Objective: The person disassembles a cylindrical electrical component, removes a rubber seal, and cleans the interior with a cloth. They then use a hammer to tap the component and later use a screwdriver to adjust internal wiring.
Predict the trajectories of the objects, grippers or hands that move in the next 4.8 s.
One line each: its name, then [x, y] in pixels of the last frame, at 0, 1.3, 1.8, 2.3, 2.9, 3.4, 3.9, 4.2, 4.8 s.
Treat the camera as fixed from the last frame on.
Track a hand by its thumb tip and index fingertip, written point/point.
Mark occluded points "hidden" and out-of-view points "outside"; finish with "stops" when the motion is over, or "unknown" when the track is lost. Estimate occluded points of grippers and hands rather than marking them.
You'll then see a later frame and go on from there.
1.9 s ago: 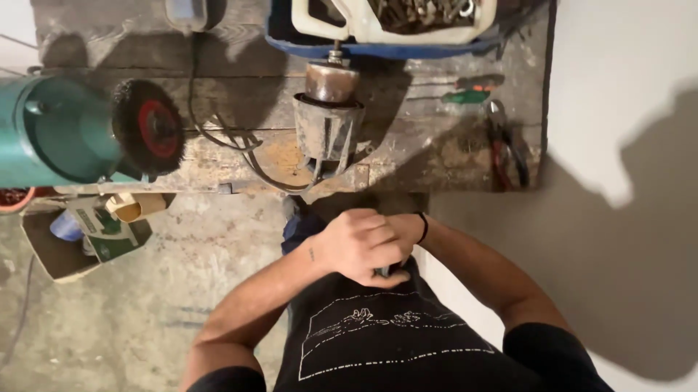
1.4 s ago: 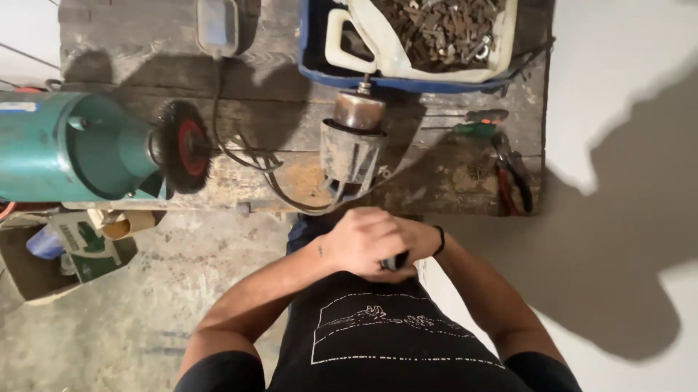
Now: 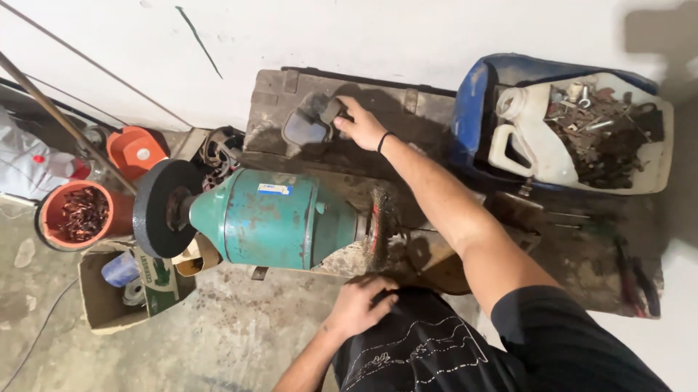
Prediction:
rusty metal motor cylinder with grey cap: [515, 212] [515, 212] [467, 194] [471, 215] [550, 388] outside [580, 380] [584, 378] [576, 386]
dirty grey pump housing with handle: [489, 217] [489, 217] [436, 229] [438, 247] [510, 365] [493, 379] [540, 372] [551, 372] [555, 381]
dark plastic elbow fitting: [326, 109] [462, 218] [462, 218] [462, 218] hidden hidden hidden hidden hidden
left hand: [393, 299]/[393, 289] [428, 228]/[424, 219] [451, 195]/[418, 146] [445, 219]/[422, 173] [496, 391]/[530, 351] [456, 385]/[488, 342] [526, 361]/[544, 327] [547, 353]/[540, 342] [543, 367]/[543, 360]
right hand: [338, 117]/[342, 95] [491, 300]/[479, 270] [457, 299]/[457, 279] [468, 312]/[470, 293] [445, 365]/[462, 339] [413, 377]/[442, 335] [476, 357]/[498, 330] [511, 367]/[524, 346] [507, 376]/[525, 347]

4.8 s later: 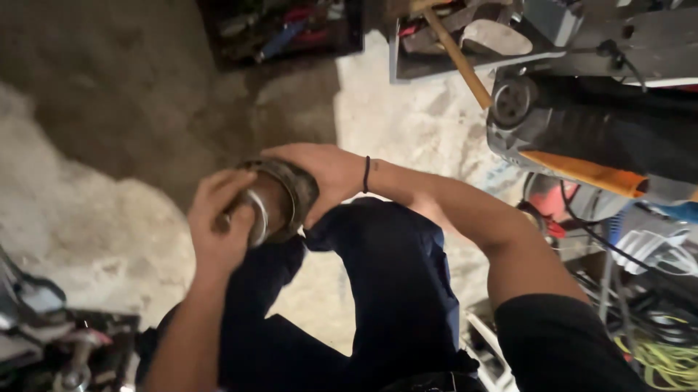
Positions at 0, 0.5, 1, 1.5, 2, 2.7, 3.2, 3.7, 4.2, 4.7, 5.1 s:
rusty metal motor cylinder with grey cap: [257, 210] [246, 217] [192, 191] [202, 164] [198, 158] [190, 146] [190, 126] [189, 123] [159, 128] [199, 119] [197, 103]
dirty grey pump housing with handle: [284, 196] [257, 192] [196, 181] [207, 160] [207, 159] [207, 153] [207, 130] [206, 127] [166, 125] [204, 112] [207, 99]
wooden-handled lump hammer: [383, 150] [437, 54] [450, 110] [301, 161] [267, 181] [281, 183] [248, 236] [260, 226] [321, 131] [277, 112] [279, 99]
left hand: [253, 206]/[250, 180] [268, 238]/[264, 219] [228, 191]/[222, 176] [217, 146]/[209, 137] [212, 134]/[201, 126] [185, 113]/[182, 111] [188, 95]/[186, 90] [181, 87]/[177, 82] [179, 108]/[175, 100] [217, 111]/[214, 96] [215, 104]/[184, 67]
right hand: [308, 226]/[265, 152] [449, 40]/[424, 47] [441, 146]/[437, 133] [308, 200]/[319, 168] [280, 209]/[293, 181] [291, 214]/[303, 187] [275, 249]/[283, 223] [277, 235]/[287, 211] [326, 144]/[335, 150] [304, 136]/[320, 131] [303, 122]/[321, 114]

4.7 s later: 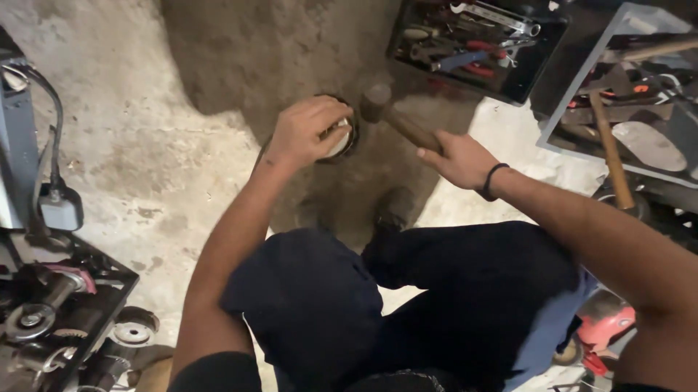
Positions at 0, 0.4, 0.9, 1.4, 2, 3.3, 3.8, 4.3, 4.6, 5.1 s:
rusty metal motor cylinder with grey cap: [330, 133] [330, 120] [347, 113] [320, 121] [291, 115] [288, 83] [296, 95] [296, 110] [300, 139] [289, 167]
dirty grey pump housing with handle: [335, 127] [340, 117] [360, 109] [346, 106] [324, 106] [327, 82] [337, 93] [332, 101] [332, 128] [324, 161]
wooden-handled lump hammer: [404, 124] [408, 111] [403, 97] [436, 63] [450, 43] [385, 181] [376, 179] [365, 157] [410, 127] [363, 138]
left hand: [346, 127]/[345, 113] [345, 121]/[324, 90] [357, 106]/[340, 83] [329, 113]/[306, 88] [296, 102]/[276, 86] [291, 63]/[273, 45] [298, 70]/[286, 55] [301, 91]/[290, 75] [310, 124]/[307, 107] [305, 165]/[307, 151]
right hand: [419, 156]/[434, 153] [420, 142]/[438, 136] [427, 133]/[445, 119] [471, 118]/[487, 89] [474, 107]/[487, 74] [426, 189]/[424, 155] [414, 186]/[419, 159] [413, 182]/[423, 163] [444, 153]/[457, 136] [407, 161]/[422, 154]

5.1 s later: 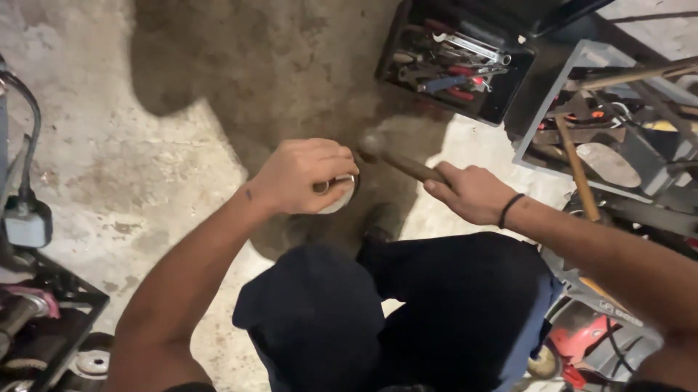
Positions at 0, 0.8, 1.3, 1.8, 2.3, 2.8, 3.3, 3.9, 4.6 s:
rusty metal motor cylinder with grey cap: [330, 187] [299, 163] [332, 189] outside outside outside outside outside outside
dirty grey pump housing with handle: [337, 180] [352, 126] [352, 126] [371, 255] [301, 348] [112, 382] outside [37, 327] [38, 281]
wooden-handled lump hammer: [401, 162] [464, 167] [466, 169] [440, 196] [440, 196] hidden hidden hidden hidden
black rubber seal ring: hidden [312, 161] [343, 188] outside outside outside outside outside outside
left hand: [346, 185]/[351, 173] [259, 147]/[262, 135] [287, 175]/[287, 159] outside outside outside outside outside outside
right hand: [432, 186]/[441, 180] [468, 191]/[474, 190] [464, 191]/[479, 178] [400, 289]/[395, 244] [349, 338]/[333, 315] outside outside outside outside

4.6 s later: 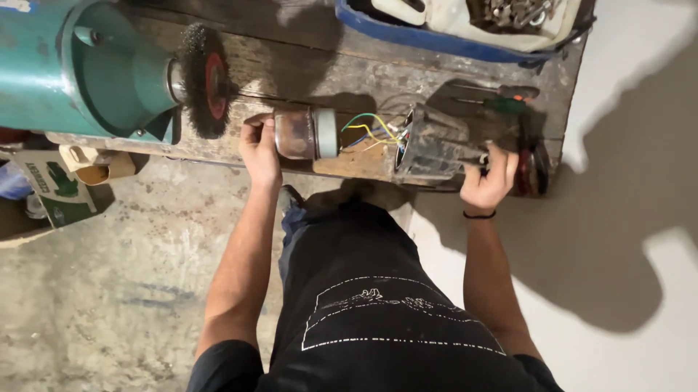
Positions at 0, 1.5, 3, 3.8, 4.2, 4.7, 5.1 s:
rusty metal motor cylinder with grey cap: [304, 134] [345, 132] [352, 138] [350, 138] [351, 131] [344, 132] [344, 129]
dirty grey pump housing with handle: [436, 146] [410, 127] stops
black rubber seal ring: [312, 134] [344, 131] [352, 134] [349, 141] [351, 132] [346, 145] [347, 160]
left hand: [269, 122]/[269, 117] [352, 164]/[325, 114] [358, 174]/[325, 135] [356, 173]/[320, 129] [357, 160]/[322, 133] [352, 168]/[317, 149] [343, 163]/[313, 168]
right hand: [473, 161]/[489, 144] [415, 177]/[420, 167] [351, 169]/[379, 133] [351, 169]/[376, 142] [357, 162]/[379, 129] [358, 163]/[377, 151] [358, 158]/[370, 139]

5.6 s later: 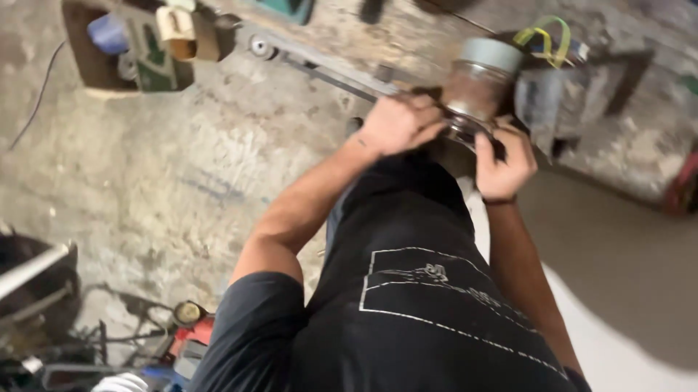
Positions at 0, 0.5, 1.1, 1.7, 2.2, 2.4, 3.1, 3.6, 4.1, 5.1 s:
rusty metal motor cylinder with grey cap: [480, 82] [447, 88] [410, 101] [442, 88] [482, 92] [501, 94] [509, 114] [569, 115] [555, 88] [555, 88]
dirty grey pump housing with handle: [556, 100] [556, 100] [556, 100] [556, 100] [514, 112] [513, 112] [543, 124] [529, 105] [515, 102] [531, 97]
black rubber seal ring: [467, 126] [283, 155] [74, 103] hidden hidden hidden hidden hidden hidden hidden
left hand: [441, 128]/[434, 120] [284, 147]/[288, 149] [91, 98]/[85, 96] [363, 145]/[366, 134] [431, 135]/[429, 78] [462, 145]/[451, 69] [446, 142]/[472, 61] [504, 128]/[551, 60] [495, 117]/[511, 101] [526, 139]/[521, 125]
right hand: [479, 136]/[492, 129] [448, 131]/[488, 96] [442, 139]/[468, 101] [441, 158]/[472, 128] [499, 174]/[527, 163] [493, 170]/[518, 160] [581, 168]/[602, 153] [595, 145]/[613, 132] [595, 100]/[594, 103] [604, 128]/[643, 90]

